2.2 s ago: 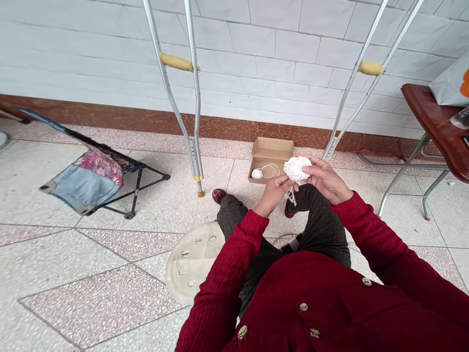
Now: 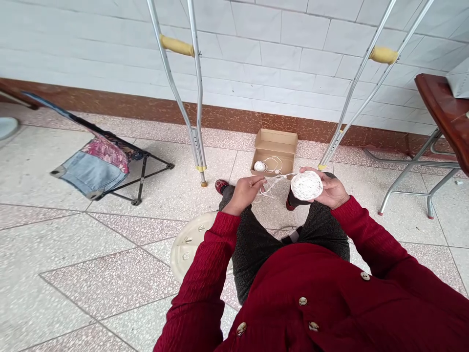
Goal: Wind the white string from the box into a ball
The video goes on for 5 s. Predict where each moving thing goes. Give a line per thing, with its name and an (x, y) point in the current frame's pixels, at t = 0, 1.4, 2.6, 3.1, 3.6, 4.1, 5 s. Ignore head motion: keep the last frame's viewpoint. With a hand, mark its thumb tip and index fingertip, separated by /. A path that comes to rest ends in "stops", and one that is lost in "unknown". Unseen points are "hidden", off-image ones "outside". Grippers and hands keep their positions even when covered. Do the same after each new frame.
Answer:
large white string ball: (306, 186) (304, 203) (377, 196) (332, 167) (343, 157) (361, 143) (367, 141)
loose white string: (271, 182) (273, 173) (283, 170) (297, 188) (301, 187) (276, 183) hidden
left hand: (266, 182)/(265, 191) (255, 165)/(258, 176) (231, 175)/(234, 183) (285, 189)/(292, 179) (301, 192)/(300, 193) (274, 180)/(275, 184) unknown
right hand: (320, 184)/(301, 170) (319, 199)/(297, 189) (404, 197)/(369, 182) (348, 168)/(326, 150) (363, 160)/(345, 139) (372, 145)/(360, 133) (387, 139)/(383, 128)

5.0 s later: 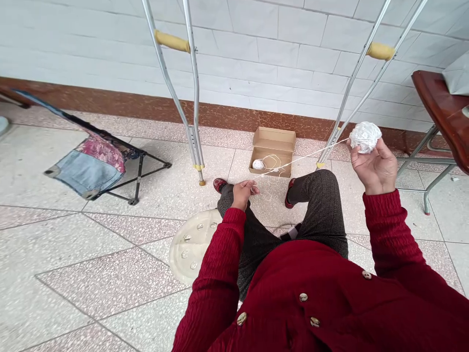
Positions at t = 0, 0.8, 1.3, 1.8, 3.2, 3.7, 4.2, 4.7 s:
large white string ball: (365, 137) (298, 157) (294, 159) (290, 196) (294, 211) (304, 168) (290, 214) (310, 172)
loose white string: hidden (285, 166) (293, 186) (279, 179) (281, 195) (282, 192) (279, 204) (284, 196)
right hand: (385, 135)/(381, 124) (305, 158)/(298, 145) (294, 163)/(295, 150) (298, 199)/(288, 185) (305, 211)/(290, 200) (312, 169)/(303, 156) (295, 219)/(287, 203) (318, 173)/(310, 163)

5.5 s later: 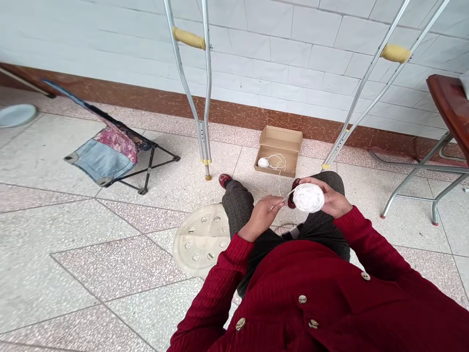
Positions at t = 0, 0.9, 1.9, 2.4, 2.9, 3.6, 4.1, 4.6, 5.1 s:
large white string ball: (309, 198) (337, 155) (310, 181) (293, 218) (298, 197) (309, 176) (299, 178) (316, 196) (347, 167)
loose white string: (286, 197) (286, 185) (298, 201) (282, 200) (290, 212) (293, 199) (287, 188) (289, 203) (282, 185)
left hand: (286, 204)/(288, 208) (268, 200)/(274, 198) (298, 208)/(297, 217) (280, 198)/(283, 203) (291, 216)/(289, 223) (292, 208)/(291, 220) (287, 190)/(287, 195) (288, 191)/(289, 200) (265, 187)/(266, 196)
right hand: (321, 201)/(301, 184) (348, 157)/(343, 143) (314, 183)/(311, 170) (300, 226)/(290, 206) (297, 206)/(297, 189) (316, 180)/(312, 165) (301, 186)/(294, 171) (326, 196)/(304, 179) (357, 162)/(338, 153)

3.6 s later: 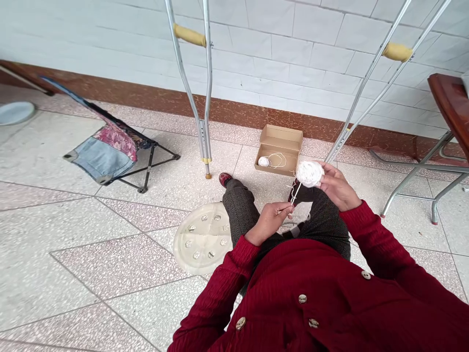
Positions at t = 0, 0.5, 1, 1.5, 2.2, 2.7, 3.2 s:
large white string ball: (310, 174) (300, 176) (317, 194) (348, 166) (319, 162) (325, 160) (315, 169)
loose white string: (294, 198) (288, 187) (290, 201) (283, 184) (294, 173) (278, 173) (289, 193)
left hand: (293, 207)/(292, 218) (288, 188)/(288, 194) (290, 189)/(290, 199) (266, 185)/(266, 194) (303, 176)/(304, 168) (270, 183)/(271, 179) (298, 185)/(296, 195)
right hand: (317, 178)/(314, 163) (302, 185)/(295, 170) (327, 194)/(305, 177) (358, 160)/(340, 152) (324, 162)/(313, 152) (332, 159)/(321, 148) (322, 168)/(311, 157)

